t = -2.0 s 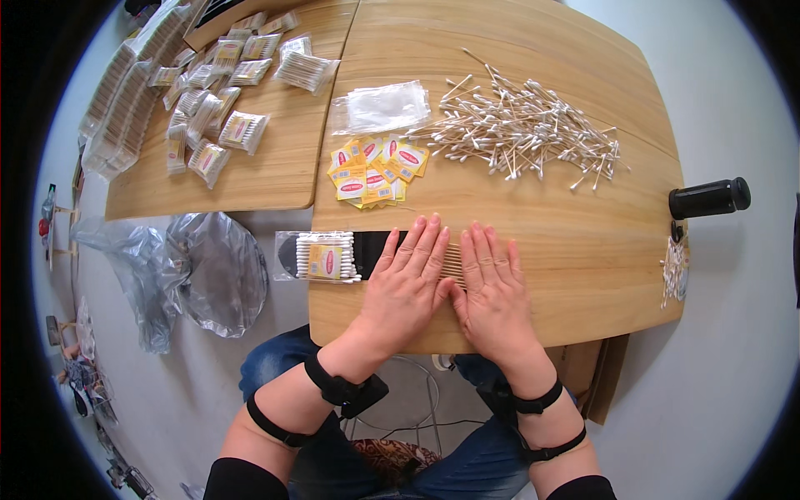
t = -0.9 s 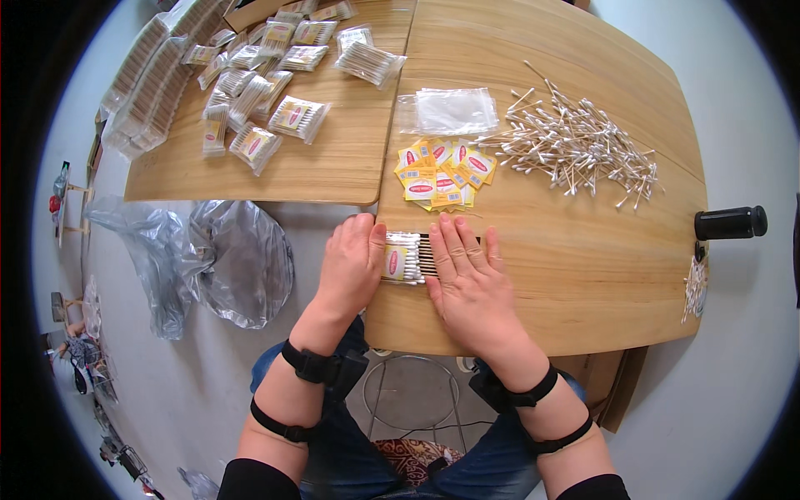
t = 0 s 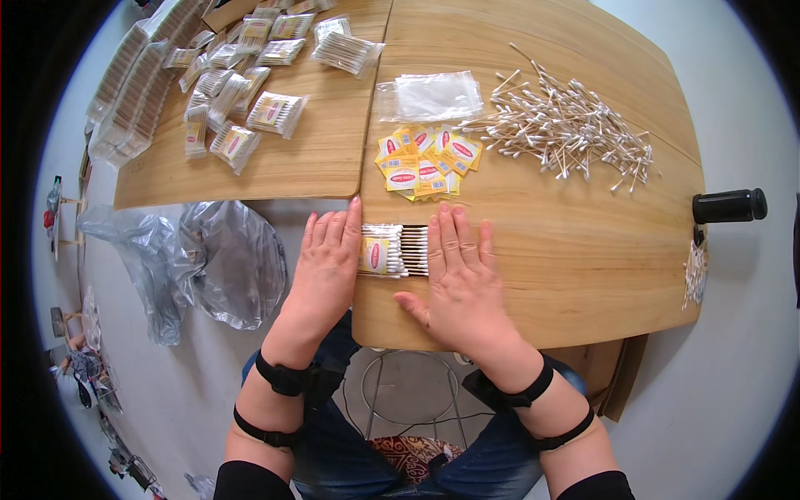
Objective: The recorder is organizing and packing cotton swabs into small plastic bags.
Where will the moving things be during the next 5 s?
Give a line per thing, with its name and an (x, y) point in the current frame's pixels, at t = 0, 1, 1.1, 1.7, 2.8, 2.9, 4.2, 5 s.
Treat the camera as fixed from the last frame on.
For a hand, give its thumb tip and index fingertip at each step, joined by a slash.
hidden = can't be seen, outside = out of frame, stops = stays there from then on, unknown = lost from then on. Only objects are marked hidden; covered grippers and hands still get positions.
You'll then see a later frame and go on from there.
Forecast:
row of cotton swabs: (422, 250) (400, 250) (399, 250) (387, 249) hidden hidden hidden hidden
row of cotton swabs: hidden hidden hidden hidden (510, 229) (508, 232) (505, 253) (510, 254)
left hand: (347, 251)/(354, 200) (325, 204)/(339, 223) (326, 203)/(340, 223) (333, 200)/(341, 227) (484, 245)/(503, 219) (485, 248)/(504, 222) (496, 254)/(503, 243) (497, 254)/(509, 239)

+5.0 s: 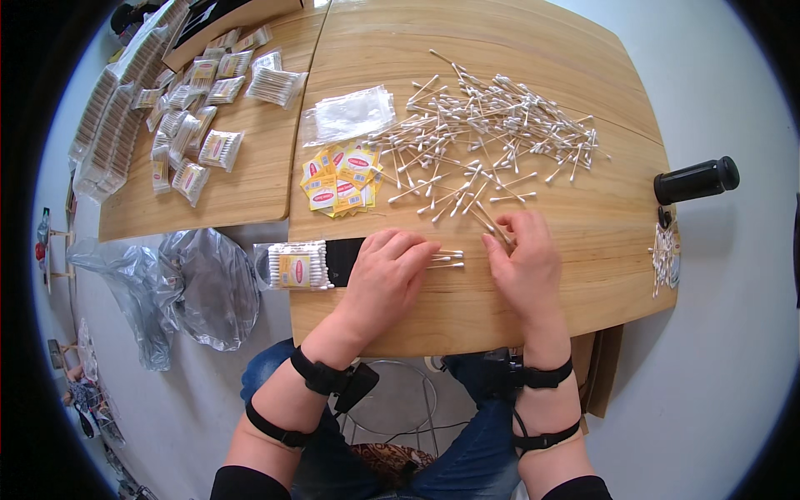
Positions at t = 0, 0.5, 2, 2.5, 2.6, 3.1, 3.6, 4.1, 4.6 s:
left hand: (423, 260)/(433, 244) (413, 251)/(426, 236) (423, 253)/(431, 224) (415, 262)/(429, 242) (416, 262)/(429, 241) (423, 259)/(430, 235) (420, 250)/(427, 222) (427, 247)/(432, 211) (424, 266)/(434, 242)
right hand: (486, 239)/(495, 228) (476, 244)/(478, 241) (491, 222)/(492, 201) (461, 237)/(464, 231) (459, 239)/(465, 238) (458, 237)/(466, 234) (464, 229)/(469, 222) (470, 225)/(478, 222) (484, 235)/(489, 232)

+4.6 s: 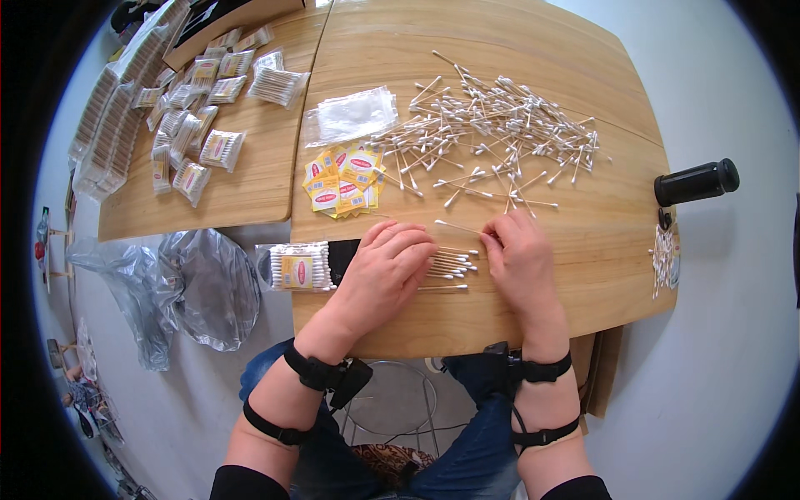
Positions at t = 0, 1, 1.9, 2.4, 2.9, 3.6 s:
left hand: (427, 267)/(437, 243) (406, 252)/(421, 222) unknown
right hand: (487, 237)/(492, 234) (474, 248)/(467, 223) (474, 267)/(465, 278) (478, 260)/(468, 272) (476, 258)/(465, 263) (458, 268)/(463, 239)

